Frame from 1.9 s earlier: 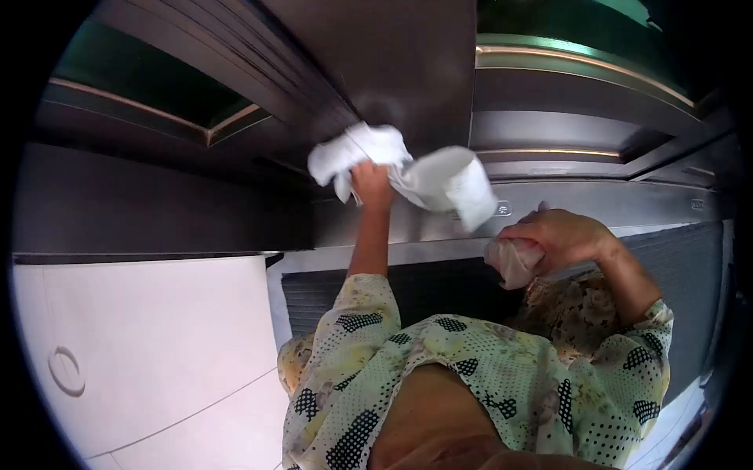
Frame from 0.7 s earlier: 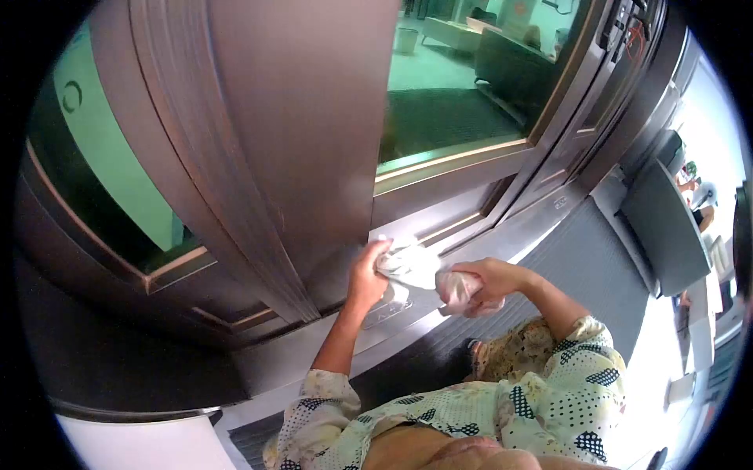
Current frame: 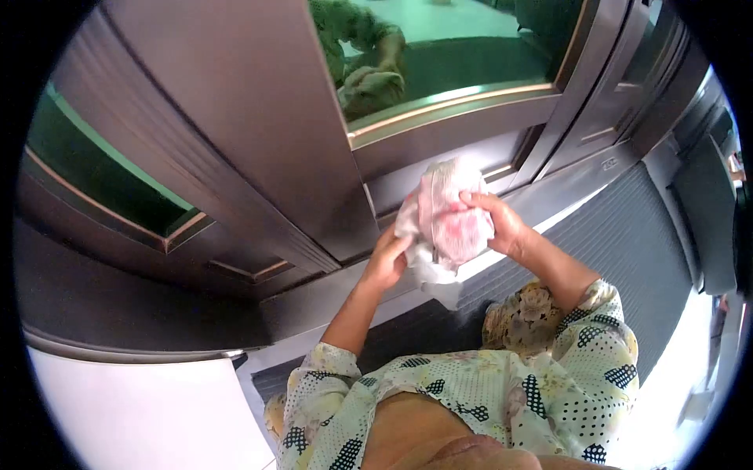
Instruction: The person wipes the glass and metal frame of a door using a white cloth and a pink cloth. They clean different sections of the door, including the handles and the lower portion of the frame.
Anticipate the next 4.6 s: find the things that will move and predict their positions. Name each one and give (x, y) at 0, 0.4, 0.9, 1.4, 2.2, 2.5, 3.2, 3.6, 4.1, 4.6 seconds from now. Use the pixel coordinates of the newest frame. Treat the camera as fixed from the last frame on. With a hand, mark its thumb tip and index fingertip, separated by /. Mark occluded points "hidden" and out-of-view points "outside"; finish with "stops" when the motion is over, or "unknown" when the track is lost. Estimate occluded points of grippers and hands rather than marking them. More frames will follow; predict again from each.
white cloth: (426, 266) (439, 300) (447, 281) outside (431, 164) (552, 117) (486, 74) (524, 142) (368, 134) (392, 215)
pink cloth: (454, 214) (383, 276) (377, 307) (368, 300) (352, 309) (351, 307) (352, 291) (349, 300) (354, 313) (352, 315)
left hand: (406, 234)/(416, 218) (384, 267)/(405, 247) (356, 265)/(396, 253) (350, 301)/(376, 282) (339, 311)/(372, 271) (333, 318)/(364, 274) (339, 298)/(351, 267) (336, 310)/(349, 274) (347, 326)/(353, 278) (343, 337)/(343, 288)
right hand: (462, 202)/(446, 194) (449, 284)/(419, 260) (450, 227)/(430, 236) unknown

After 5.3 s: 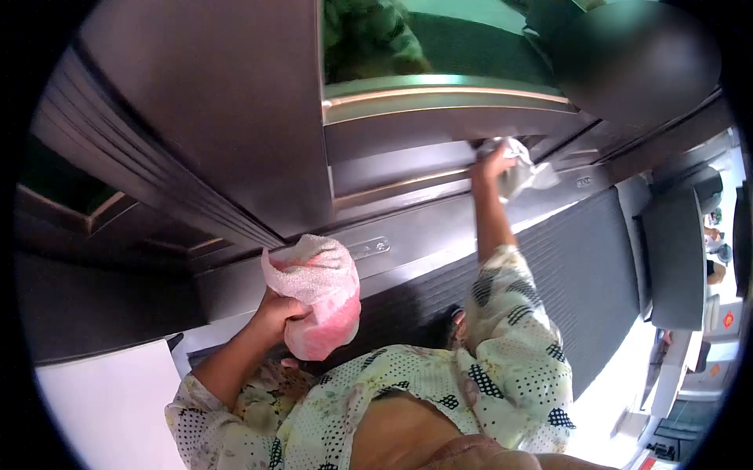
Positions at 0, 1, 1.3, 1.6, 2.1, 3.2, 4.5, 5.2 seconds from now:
white cloth: (520, 169) (494, 177) (438, 195) (436, 199) (433, 207) (576, 165) (648, 99) (662, 109)
pink cloth: (318, 296) (303, 295) (304, 291) (314, 298) (337, 314) (374, 280) (552, 137) (498, 143)
left hand: (308, 307)/(314, 264) (305, 298)/(305, 273) (308, 291)/(309, 275) (321, 312)/(322, 285) (339, 319)/(351, 279) (377, 291)/(372, 258) (560, 152)/(543, 108) (506, 163)/(471, 106)
right hand: (501, 141)/(514, 148) (485, 170)/(495, 166) (400, 185)/(426, 186) (291, 292)/(295, 278) (439, 201)/(440, 192) (571, 153)/(572, 153) (640, 92)/(647, 73) (647, 133)/(650, 124)

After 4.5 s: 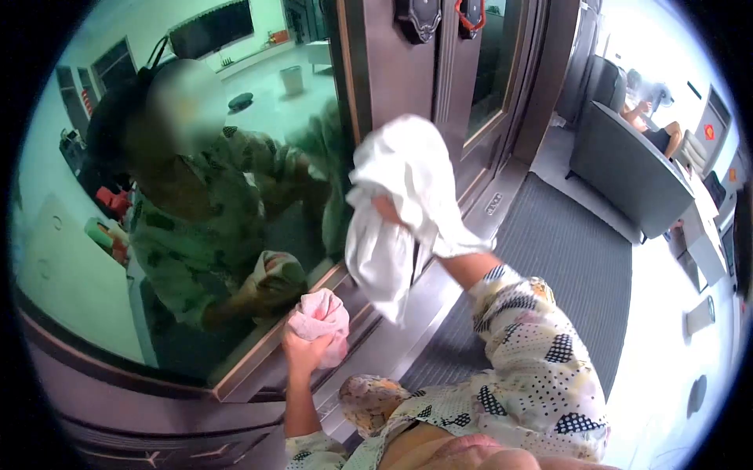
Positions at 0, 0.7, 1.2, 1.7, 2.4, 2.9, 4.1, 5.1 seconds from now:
white cloth: (402, 200) (466, 142) (424, 282) (381, 340) (395, 320) (388, 293) (410, 208) (420, 166)
pink cloth: (321, 325) (314, 329) (322, 315) (333, 299) (341, 296) (313, 315) (328, 317) (375, 326)
left hand: (331, 330)/(310, 310) (322, 338)/(285, 326) (328, 323)/(308, 312) (339, 310)/(317, 297) (350, 306)/(318, 287) (321, 322)/(280, 306) (335, 321)/(313, 306) (380, 334)/(366, 319)
right hand: (391, 201)/(387, 175) (463, 185)/(464, 169) (412, 273)/(416, 267) (376, 295)/(367, 301) (400, 326)/(389, 316) (408, 292)/(404, 294) (405, 222)/(391, 225) (427, 177)/(422, 165)

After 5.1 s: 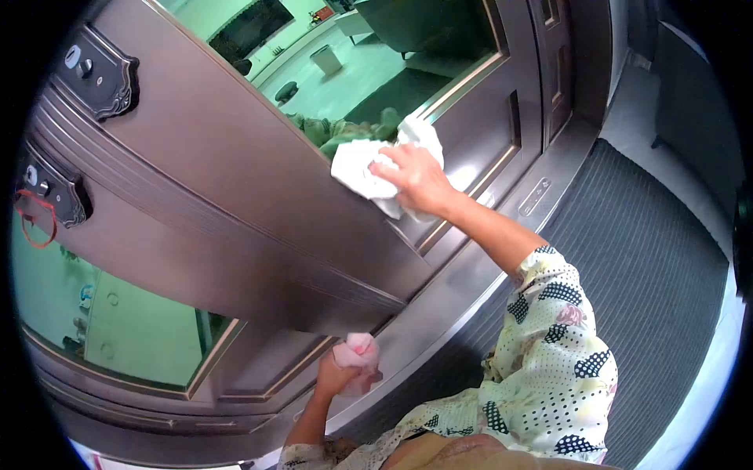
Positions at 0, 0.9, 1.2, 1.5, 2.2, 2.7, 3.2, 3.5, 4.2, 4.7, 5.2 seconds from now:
white cloth: (376, 167) (398, 51) (275, 2) outside outside outside (409, 70) (127, 8) hidden hidden (140, 157)
pink cloth: (358, 360) (369, 375) (371, 372) (339, 322) (352, 284) (351, 286) (388, 287) (388, 291) (389, 294) (379, 301) (374, 305)
left hand: (361, 370)/(350, 350) (372, 375)/(361, 365) (374, 373)/(362, 364) (351, 331)/(327, 310) (358, 301)/(350, 259) (360, 304)/(345, 264) (392, 300)/(385, 273) (392, 303)/(388, 279) (392, 307)/(390, 283) (383, 313)/(383, 290) (376, 326)/(376, 295)
right hand: (396, 179)/(375, 166) (416, 61)/(404, 31) (286, 13)/outside outside outside outside (412, 39)/(407, 36) unknown

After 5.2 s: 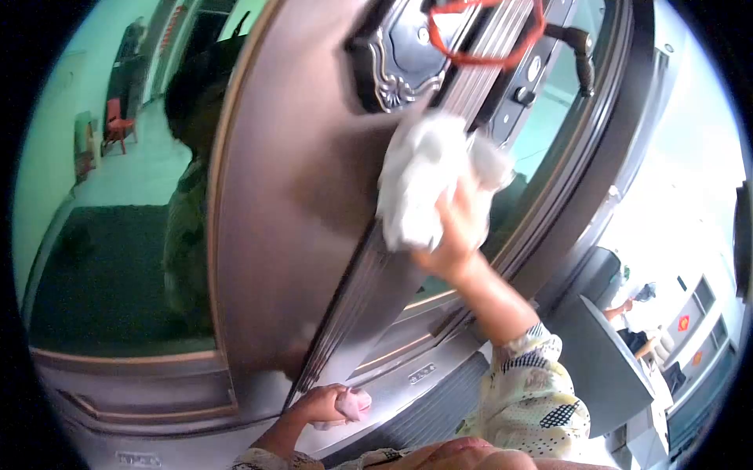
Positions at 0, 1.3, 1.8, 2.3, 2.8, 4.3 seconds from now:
white cloth: (433, 176) (400, 348) (392, 350) (259, 240) (305, 394) (302, 362)
pink cloth: (351, 405) (400, 430) (415, 430) (400, 431) (402, 440) (407, 451)
left hand: (353, 423)/(348, 398) (400, 443)/(391, 424) (415, 440)/(410, 426) (392, 438)/(396, 424) (389, 448)/(391, 434) (394, 459)/(395, 446)
right hand: (410, 222)/(426, 184) (413, 351)/(402, 343) (417, 339)/(424, 360) (253, 112)/(236, 68) (320, 397)/(311, 398) (311, 372)/(304, 373)

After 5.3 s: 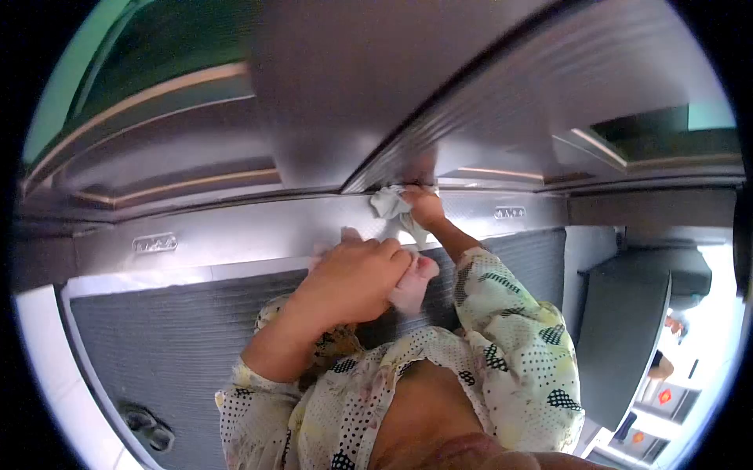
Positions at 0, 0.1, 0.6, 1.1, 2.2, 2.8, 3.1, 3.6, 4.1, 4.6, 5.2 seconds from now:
white cloth: (395, 206) (405, 208) (406, 195) (442, 179) (523, 182) (346, 189) (356, 181) (513, 163) (452, 166) (447, 173) (449, 175)
pink cloth: (411, 282) (413, 287) (431, 284) (412, 295) (339, 307) (367, 350) (370, 338) (396, 335) (397, 329) (393, 326) (389, 324)
left hand: (387, 287)/(396, 265) (388, 291)/(397, 270) (415, 286)/(421, 270) (400, 314)/(403, 276) (340, 335)/(320, 291) (369, 366)/(351, 345) (364, 352)/(355, 324) (384, 353)/(390, 324) (392, 352)/(387, 319) (383, 349)/(382, 314) (386, 343)/(377, 313)
right hand: (406, 210)/(400, 197) (414, 203)/(414, 186) (436, 187)/(429, 180) (452, 178)/(464, 169) (527, 185)/(535, 190) (359, 185)/(364, 181) (377, 172)/(375, 170) (506, 156)/(522, 160) (465, 164)/(485, 161) (461, 169)/(491, 161) (457, 173)/(491, 162)

